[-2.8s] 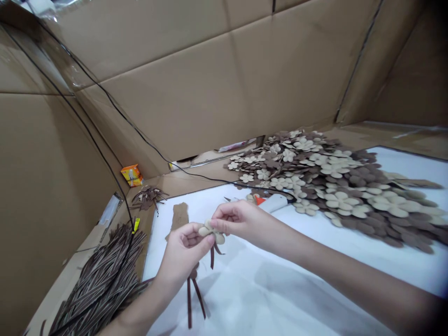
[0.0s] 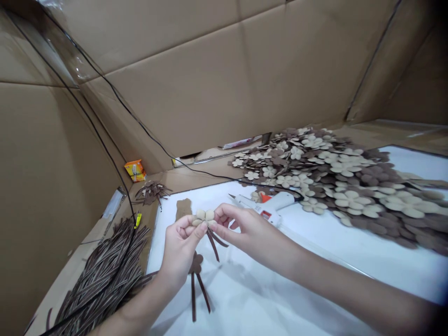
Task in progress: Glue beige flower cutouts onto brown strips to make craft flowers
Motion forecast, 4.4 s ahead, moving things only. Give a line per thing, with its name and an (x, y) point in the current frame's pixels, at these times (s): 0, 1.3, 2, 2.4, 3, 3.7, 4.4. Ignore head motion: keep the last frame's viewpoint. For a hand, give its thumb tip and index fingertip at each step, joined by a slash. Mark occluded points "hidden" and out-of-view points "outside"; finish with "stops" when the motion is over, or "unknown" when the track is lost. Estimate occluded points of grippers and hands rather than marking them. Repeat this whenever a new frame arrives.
beige flower cutout with two brown strips: (204, 219) (207, 225) (206, 224) (210, 230) (204, 219) (196, 231) (197, 229)
white hot glue gun with orange trigger: (270, 206) (270, 206) (270, 206) (270, 206) (270, 206) (257, 209) (273, 253)
left hand: (207, 222)/(206, 225) (208, 224)/(208, 227) (201, 224)/(199, 234) (207, 229)/(204, 240) (202, 216)/(205, 225) (196, 226)/(199, 235) (194, 226)/(198, 238)
right hand: (212, 224)/(216, 230) (217, 228)/(216, 232) (220, 231)/(211, 234) (229, 241)/(218, 248) (254, 204)/(245, 205) (273, 202)/(258, 198) (272, 242)/(254, 236)

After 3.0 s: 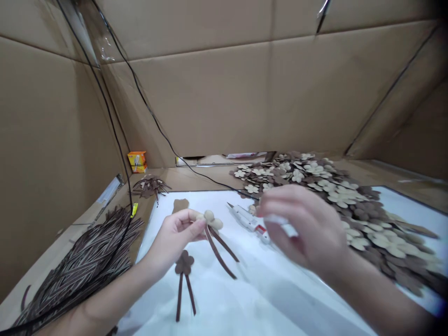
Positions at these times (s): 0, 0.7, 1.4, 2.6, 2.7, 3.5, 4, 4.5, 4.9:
beige flower cutout with two brown strips: (209, 223) (193, 233) (194, 231) (198, 236) (198, 236) (198, 235) (190, 225) (192, 230) (192, 233)
white hot glue gun with orange trigger: (262, 225) (254, 222) (267, 268) (258, 280) (258, 280) (259, 281) (264, 237) (254, 234) (252, 236)
left hand: (208, 219)/(208, 229) (194, 228)/(194, 237) (192, 227)/(193, 240) (195, 230)/(193, 243) (195, 231)/(193, 243) (196, 230)/(192, 242) (187, 223)/(188, 233) (189, 226)/(189, 238) (188, 227)/(190, 238)
right hand: (264, 218)/(254, 217) (270, 218)/(255, 211) (266, 256)/(249, 247) (270, 274)/(249, 259) (272, 275)/(249, 259) (276, 276)/(251, 261) (284, 236)/(265, 221) (272, 233)/(259, 220) (191, 247)/(198, 259)

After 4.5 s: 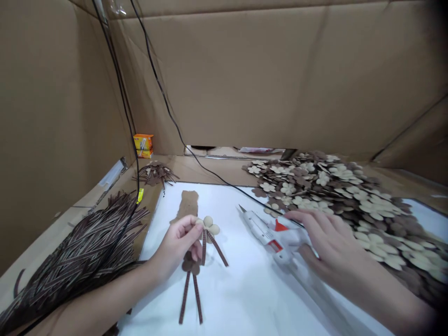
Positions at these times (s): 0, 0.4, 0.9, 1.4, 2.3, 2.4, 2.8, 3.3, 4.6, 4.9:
beige flower cutout with two brown strips: (207, 228) (208, 231) (205, 227) (205, 229) (204, 232) (204, 233) (206, 235) (209, 234) (210, 236) (211, 236)
left hand: (204, 223)/(202, 235) (206, 226)/(205, 236) (208, 224)/(208, 230) (209, 227)/(208, 230) (212, 230)/(208, 234) (212, 231)/(208, 234) (214, 232)/(208, 235) (214, 236)/(213, 237) (212, 232)/(211, 246) (213, 228)/(208, 245)
right hand: (298, 239)/(282, 222) (206, 247)/(212, 260) (216, 245)/(220, 260) (219, 247)/(218, 248) (216, 245)/(218, 251) (215, 246)/(218, 252) (211, 242)/(215, 252) (213, 241)/(215, 245) (211, 235)/(223, 243) (211, 238)/(223, 243)

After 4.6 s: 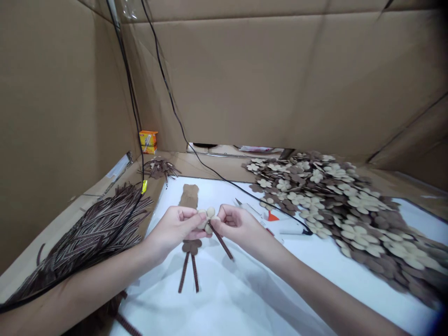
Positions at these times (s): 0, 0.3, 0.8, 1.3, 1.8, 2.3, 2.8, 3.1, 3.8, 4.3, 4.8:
beige flower cutout with two brown strips: (209, 219) (210, 219) (213, 221) (212, 221) (213, 221) (215, 226) (217, 227) (216, 227) (213, 224) (214, 224) (210, 220)
left hand: (211, 215)/(210, 228) (211, 211)/(207, 226) (215, 219)/(213, 234) (218, 224)/(213, 230) (219, 224)/(213, 233) (216, 233)/(216, 239) (215, 234)/(219, 239) (215, 233)/(218, 240) (216, 225)/(211, 233) (220, 225)/(214, 228) (218, 221)/(213, 228)
right hand: (210, 218)/(220, 226) (210, 220)/(220, 226) (213, 223)/(224, 228) (214, 224)/(220, 231) (215, 224)/(221, 232) (214, 230)/(214, 228) (215, 229)/(214, 228) (215, 229)/(214, 228) (215, 229)/(209, 221) (211, 235)/(209, 222) (217, 236)/(214, 215)

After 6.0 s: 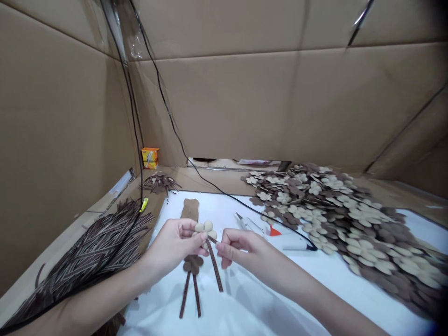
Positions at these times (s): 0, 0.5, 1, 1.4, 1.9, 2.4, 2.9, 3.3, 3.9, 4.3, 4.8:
beige flower cutout with two brown strips: (206, 232) (206, 237) (201, 238) (201, 237) (200, 238) (206, 239) (207, 240) (200, 230) (200, 222) (214, 276) (224, 256)
left hand: (215, 233)/(207, 239) (216, 238)/(205, 247) (222, 244)/(206, 241) (220, 240)/(206, 242) (214, 239)/(201, 243) (217, 241)/(201, 246) (214, 238)/(200, 247) (206, 228)/(198, 240) (206, 221)/(199, 229) (223, 289)/(213, 293) (221, 247)/(232, 252)
right hand: (216, 241)/(227, 258) (216, 246)/(222, 263) (209, 252)/(218, 271) (210, 253)/(219, 273) (211, 252)/(220, 272) (210, 254)/(219, 262) (207, 253)/(209, 263) (207, 259)/(212, 269) (218, 278)/(217, 266) (221, 261)/(200, 249) (224, 241)/(223, 247)

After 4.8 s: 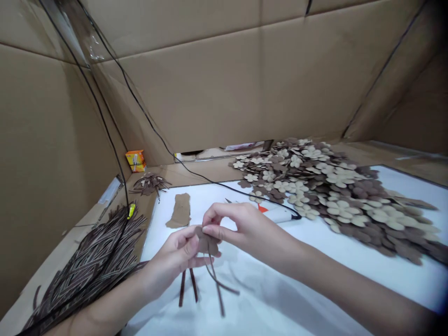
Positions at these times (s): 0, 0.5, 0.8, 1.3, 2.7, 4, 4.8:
beige flower cutout with two brown strips: (207, 243) (212, 237) (215, 233) (219, 225) (206, 230) (205, 233) (201, 239)
left hand: (202, 235)/(216, 237) (213, 246)/(225, 244) (223, 262)/(229, 262) (228, 273)/(236, 278) (208, 238)/(202, 252) (206, 234)/(201, 244) (209, 243)/(200, 248)
right hand: (204, 229)/(205, 234) (210, 223)/(207, 228) (211, 218)/(208, 224) (215, 210)/(212, 216) (210, 235)/(198, 215) (213, 233)/(196, 223) (211, 237)/(197, 225)

